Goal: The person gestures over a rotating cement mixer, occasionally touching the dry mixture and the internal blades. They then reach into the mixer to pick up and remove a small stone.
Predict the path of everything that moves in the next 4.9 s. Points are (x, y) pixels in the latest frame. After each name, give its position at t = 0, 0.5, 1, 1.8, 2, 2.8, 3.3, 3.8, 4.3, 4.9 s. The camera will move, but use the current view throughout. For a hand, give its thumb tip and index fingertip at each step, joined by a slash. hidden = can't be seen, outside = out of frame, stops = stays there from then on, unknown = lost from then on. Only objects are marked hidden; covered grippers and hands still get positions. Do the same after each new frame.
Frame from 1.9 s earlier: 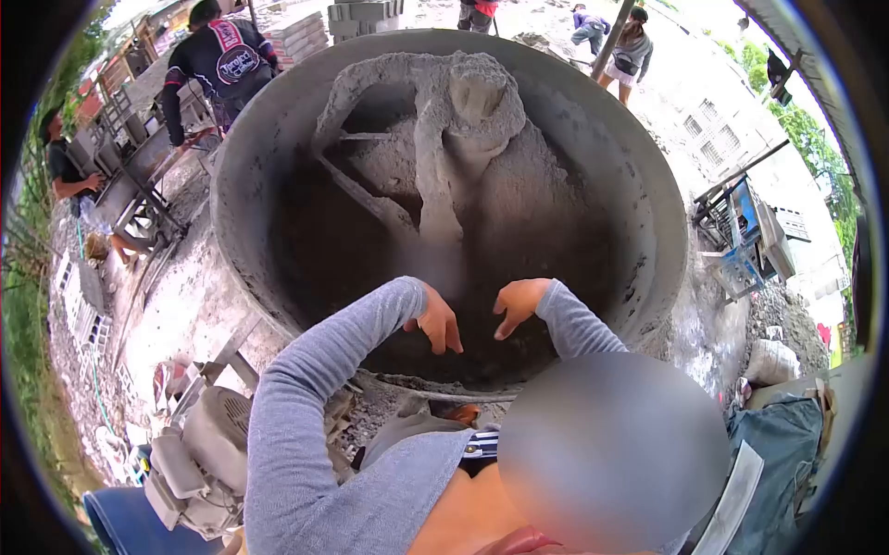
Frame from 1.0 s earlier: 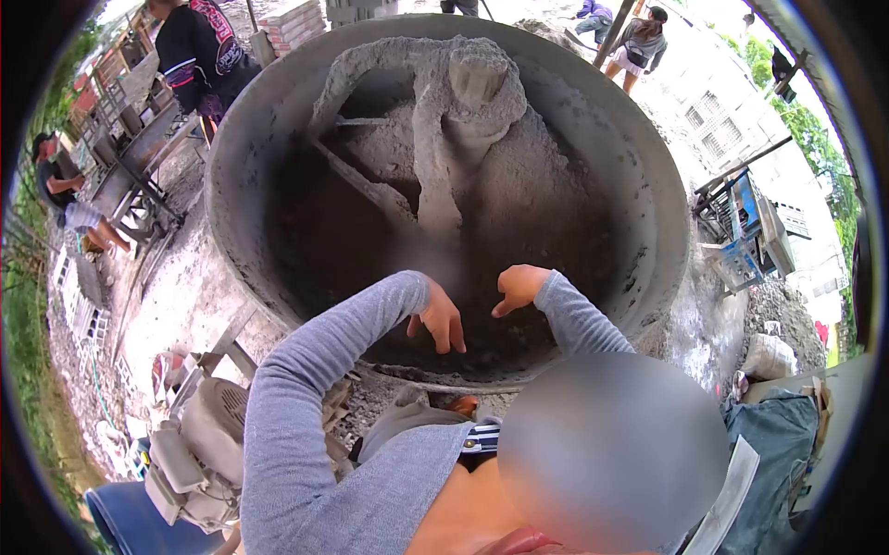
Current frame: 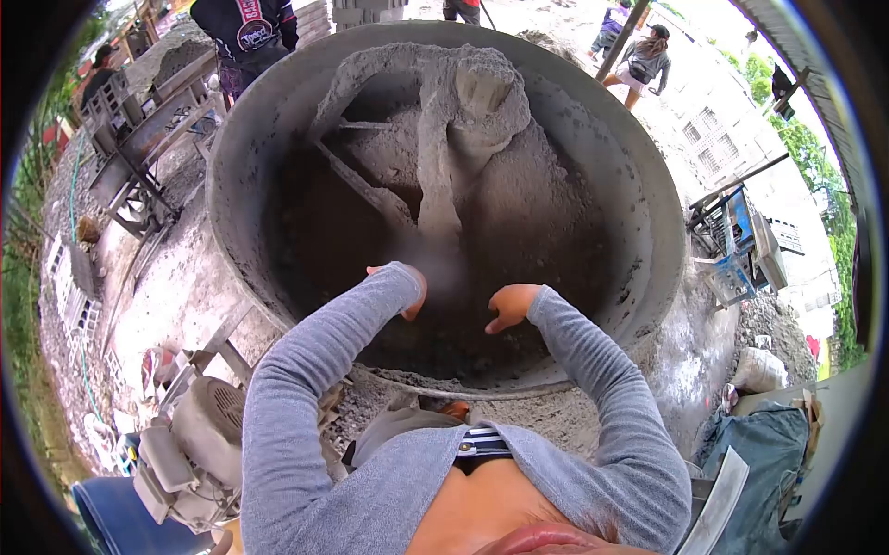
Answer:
left hand: (405, 317)/(409, 305) (418, 319)/(428, 310) (418, 317)/(427, 307) (403, 310)/(412, 297) (422, 317)/(432, 307) (420, 315)/(429, 298) (417, 310)/(425, 290) (440, 334)/(461, 333) (425, 312)/(429, 289) unknown
right hand: (476, 327)/(478, 306) (471, 341)/(462, 324) (482, 352)/(477, 327) (481, 359)/(460, 337) (488, 367)/(469, 342) (489, 362)/(475, 327) (483, 355)/(472, 328) (485, 362)/(465, 336) (483, 340)/(477, 310) (477, 307)/(477, 250)

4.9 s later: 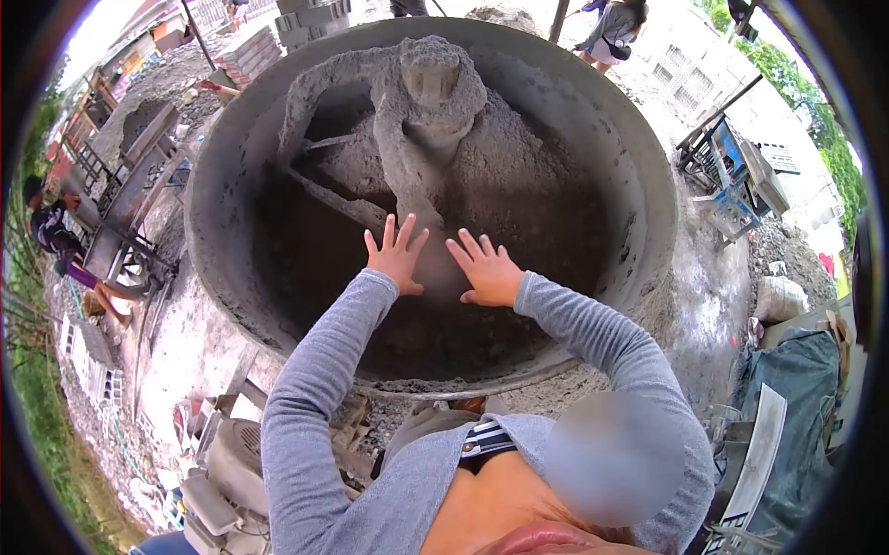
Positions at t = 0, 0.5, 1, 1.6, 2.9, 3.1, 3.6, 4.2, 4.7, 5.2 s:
right hand: (468, 299)/(456, 243) (482, 278)/(483, 244) (484, 305)/(476, 264) (456, 277)/(444, 237) (471, 321)/(454, 281) (475, 349)/(453, 292) (478, 308)/(491, 287) (465, 283)/(462, 229) (463, 280)/(458, 239) (459, 265)/(453, 219)

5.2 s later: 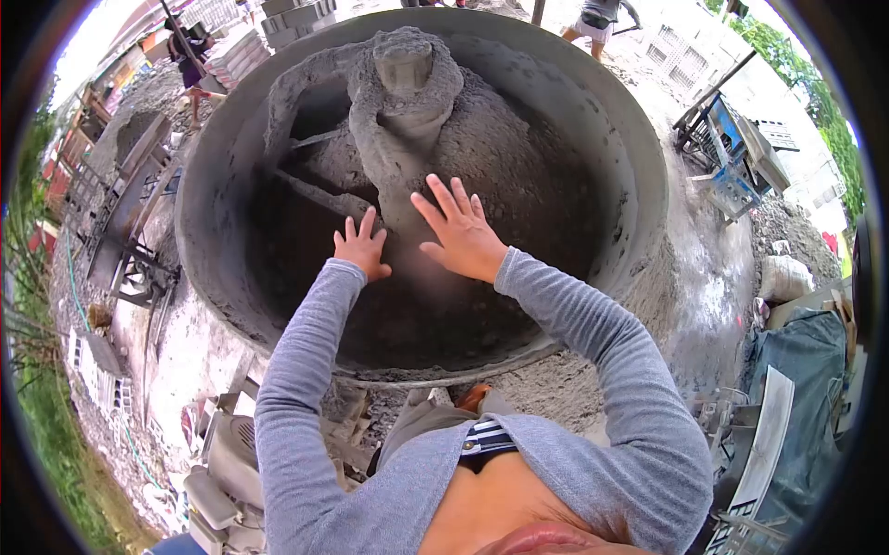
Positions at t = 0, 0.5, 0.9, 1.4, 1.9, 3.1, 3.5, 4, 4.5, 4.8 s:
left hand: (386, 274)/(382, 234) (411, 274)/(415, 233) (379, 307)/(370, 295) (363, 265)/(354, 225) (422, 295)/(436, 267) (394, 282)/(392, 262) (394, 287)/(397, 269) (393, 298)/(395, 273) (401, 315)/(403, 284) (402, 254)/(395, 191)
right hand: (431, 252)/(420, 206) (428, 284)/(432, 271) (459, 306)/(460, 293) (439, 313)/(435, 291) (441, 298)/(443, 285) (459, 283)/(458, 252) (447, 277)/(442, 243) (439, 315)/(436, 293) (456, 321)/(446, 297) (443, 262)/(444, 219)

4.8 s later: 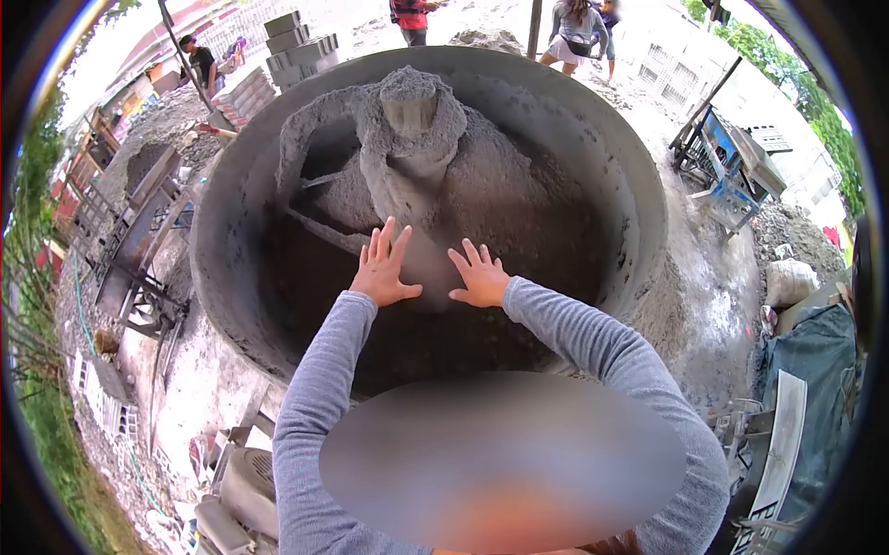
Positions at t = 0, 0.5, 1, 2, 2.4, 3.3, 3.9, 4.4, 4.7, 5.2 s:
left hand: (417, 291)/(408, 231) (407, 303)/(400, 267) (414, 318)/(410, 294) (390, 315)/(379, 285) (415, 323)/(414, 289) (431, 348)/(429, 325) (397, 320)/(386, 285) (384, 321)/(375, 278) (442, 350)/(447, 301) (391, 316)/(377, 288)
right hand: (456, 298)/(455, 256) (458, 305)/(449, 269) (461, 345)/(463, 333) (454, 350)/(446, 326) (464, 309)/(462, 282) (456, 359)/(446, 331) (460, 379)/(454, 364) (445, 370)/(425, 331) (459, 307)/(457, 260) (460, 332)/(447, 298)

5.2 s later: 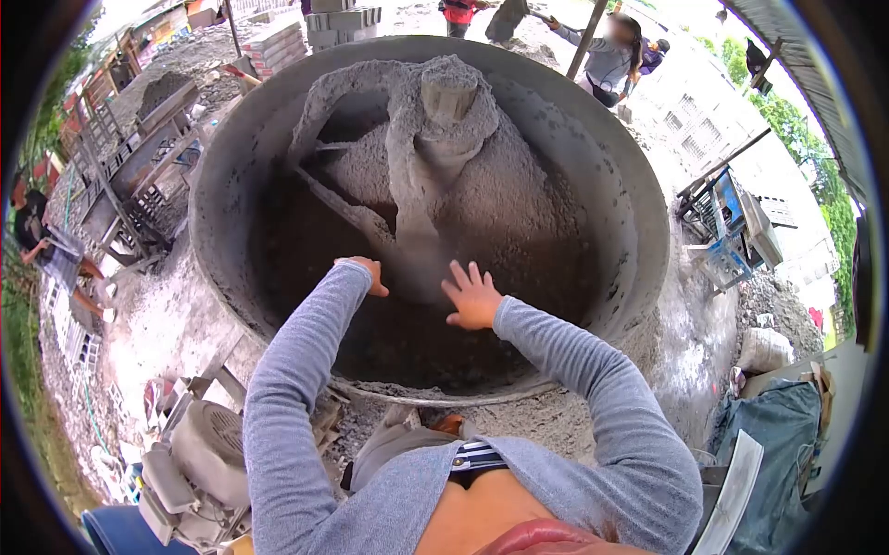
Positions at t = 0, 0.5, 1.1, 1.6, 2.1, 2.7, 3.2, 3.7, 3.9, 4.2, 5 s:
left hand: (385, 295)/(376, 265) (404, 305)/(414, 275) (393, 292)/(396, 278) (383, 286)/(379, 280) (397, 297)/(399, 288) (385, 287)/(387, 261) (384, 277)/(388, 264) (392, 288)/(404, 268) (397, 293)/(412, 273) (397, 294)/(403, 284) (410, 295)/(426, 259)
right hand: (451, 326)/(445, 289) (454, 330)/(446, 299) (459, 337)/(462, 326) (459, 330)/(461, 308) (455, 342)/(467, 333) (458, 330)/(459, 290) (456, 336)/(460, 321) (456, 317)/(458, 277) (459, 345)/(447, 308) (450, 355)/(448, 339) (444, 324)/(446, 310)

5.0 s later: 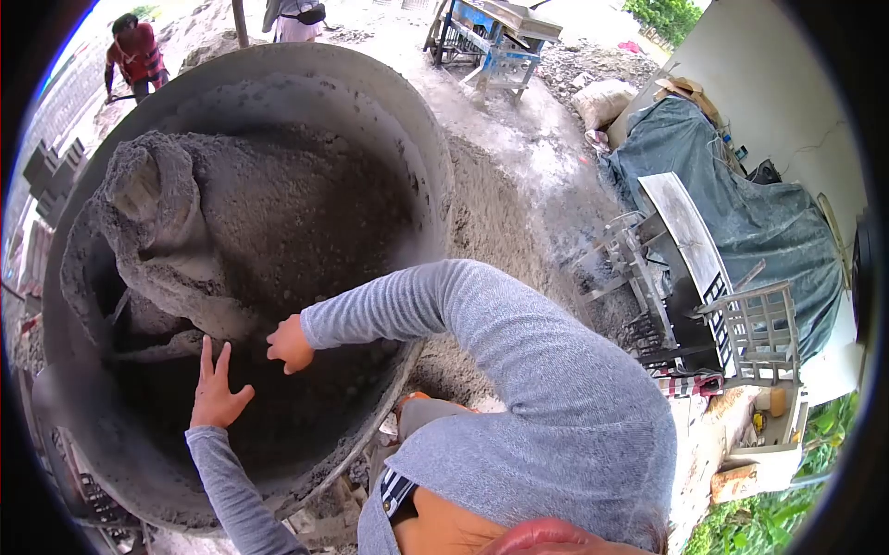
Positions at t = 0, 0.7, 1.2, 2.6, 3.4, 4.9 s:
left hand: (248, 392)/(229, 350) (251, 401)/(219, 352) (268, 406)/(254, 378) (259, 394)/(237, 355) (249, 401)/(234, 374) (186, 368)/(161, 328)
right hand: (298, 374)/(290, 358) (314, 365)/(304, 345) (291, 362)/(274, 337) (320, 357)/(315, 340) (240, 339)/(214, 314) (320, 372)/(320, 350)

